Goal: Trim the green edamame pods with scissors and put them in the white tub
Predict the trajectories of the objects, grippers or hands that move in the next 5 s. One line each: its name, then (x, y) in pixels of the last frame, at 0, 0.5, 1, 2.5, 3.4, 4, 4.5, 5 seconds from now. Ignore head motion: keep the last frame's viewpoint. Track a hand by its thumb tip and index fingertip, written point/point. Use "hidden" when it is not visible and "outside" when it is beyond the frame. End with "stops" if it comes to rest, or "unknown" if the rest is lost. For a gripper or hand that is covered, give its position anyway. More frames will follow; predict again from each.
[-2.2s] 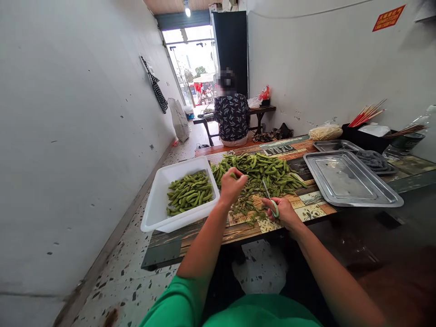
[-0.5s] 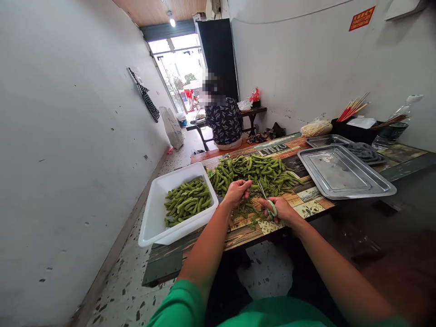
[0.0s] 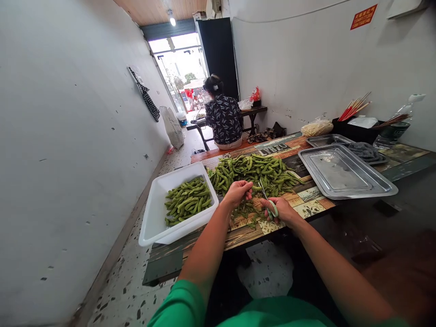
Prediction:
handful of green edamame pods: (252, 187) (255, 185) (253, 188) (249, 179) (256, 189) (254, 190) (255, 188) (244, 179)
left hand: (255, 182)/(250, 188) (258, 182)/(256, 186) (257, 183)/(254, 192) (252, 184)/(252, 182) (255, 190)/(251, 192) (258, 190)/(253, 192) (259, 186)/(252, 187) (245, 180)/(241, 180)

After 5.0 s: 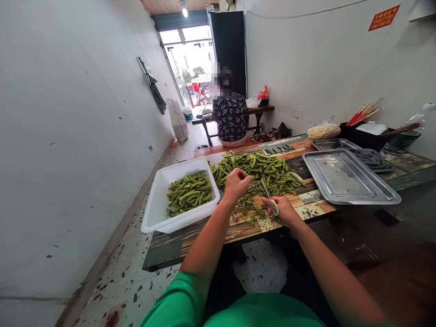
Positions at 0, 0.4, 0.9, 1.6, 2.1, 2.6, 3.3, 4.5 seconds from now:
scissors with pale green handles: (270, 200) (271, 202) (271, 202) (271, 200) (269, 199) (269, 200) (267, 199) (280, 200)
handful of green edamame pods: (247, 176) (204, 163) hidden hidden hidden hidden hidden hidden
handful of green edamame pods: hidden hidden hidden hidden (252, 183) (256, 184) (256, 184) (260, 193)
left hand: (248, 178)/(244, 177) (212, 170)/(213, 159) (237, 176)/(221, 169) (246, 179)/(248, 175) (256, 183)/(254, 183) (259, 184)/(257, 186) (255, 179)/(251, 181) (261, 199)/(263, 195)

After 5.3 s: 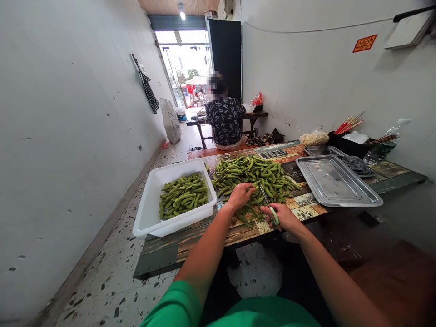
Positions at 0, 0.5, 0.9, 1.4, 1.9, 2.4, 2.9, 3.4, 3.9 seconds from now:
scissors with pale green handles: (270, 208) (270, 205) (268, 203) (269, 199) (274, 198) (278, 202) (274, 204) (273, 203) (266, 203)
handful of green edamame pods: (253, 187) (257, 192) (253, 183) (257, 187) (256, 189) (260, 199) (258, 191) (257, 192) (251, 188)
left hand: (255, 188)/(255, 192) (261, 193)/(258, 200) (254, 181)/(248, 183) (260, 187)/(258, 187) (258, 187)/(259, 186) (263, 200)/(257, 200) (260, 192)/(257, 197) (263, 194)/(257, 198) (260, 189)/(258, 194)
right hand: (259, 208)/(265, 214) (260, 207)/(270, 214) (260, 199)/(260, 208) (259, 197)/(264, 205) (265, 196)/(268, 204) (270, 199)/(270, 207) (264, 203)/(269, 210) (262, 203)/(271, 212) (257, 202)/(261, 211)

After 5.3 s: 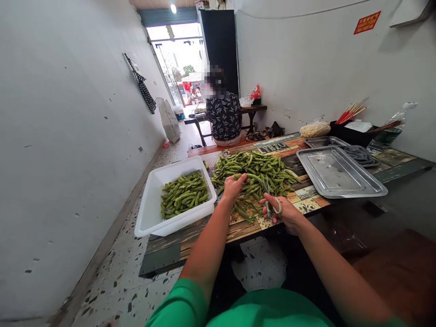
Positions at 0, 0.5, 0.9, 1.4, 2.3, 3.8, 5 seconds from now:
scissors with pale green handles: (270, 198) (273, 191) (274, 194) (261, 196) (271, 198) (278, 199) (274, 201)
handful of green edamame pods: (245, 177) (253, 178) (252, 182) (245, 182) (250, 187) hidden hidden
left hand: (248, 173)/(246, 181) (253, 176)/(252, 183) (253, 177)/(250, 185) (251, 176)/(251, 182) (255, 177)/(250, 184) (194, 171)/(183, 162) (248, 182)/(251, 178)
right hand: (262, 194)/(262, 204) (266, 184)/(262, 195) (266, 187)/(267, 197) (252, 194)/(256, 201) (262, 196)/(263, 203) (270, 203)/(274, 206) (263, 199)/(269, 207)

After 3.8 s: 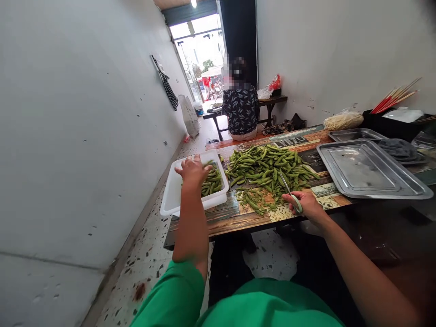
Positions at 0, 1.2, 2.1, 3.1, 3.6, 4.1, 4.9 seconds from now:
scissors with pale green handles: (291, 194) (285, 196) (284, 192) (287, 196) (285, 195) (285, 190) (276, 196)
handful of green edamame pods: hidden hidden (269, 179) (273, 182) (273, 184) (257, 172) (258, 172)
left hand: (209, 163)/(199, 155) (260, 176)/(264, 173) (270, 179)/(270, 179) (271, 179)/(267, 177) (272, 181)/(269, 178) (260, 165)/(262, 168) (259, 168)/(255, 168)
right hand: (281, 198)/(286, 201) (274, 193)/(280, 201) (273, 192)/(281, 200) (280, 197)/(279, 196) (275, 195)/(278, 198) (274, 192)/(280, 196) (266, 197)/(270, 201)

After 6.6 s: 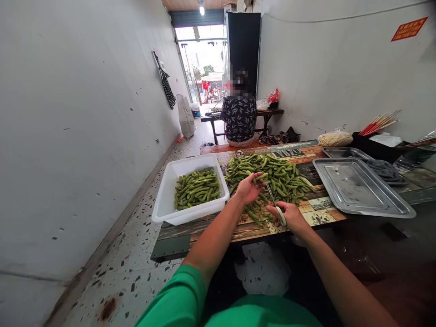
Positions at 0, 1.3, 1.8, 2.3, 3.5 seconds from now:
scissors with pale green handles: (275, 204) (277, 212) (287, 211) (290, 204) (274, 199)
handful of green edamame pods: (260, 179) (263, 182) (249, 165) hidden hidden
left hand: (255, 173)/(262, 174) (266, 176)/(267, 178) (248, 168)/(251, 159) (260, 192)/(265, 194) (265, 183)/(262, 185)
right hand: (265, 208)/(269, 212) (268, 215)/(278, 222) (276, 210)/(280, 212) (280, 205)/(280, 207) (265, 200)/(268, 206)

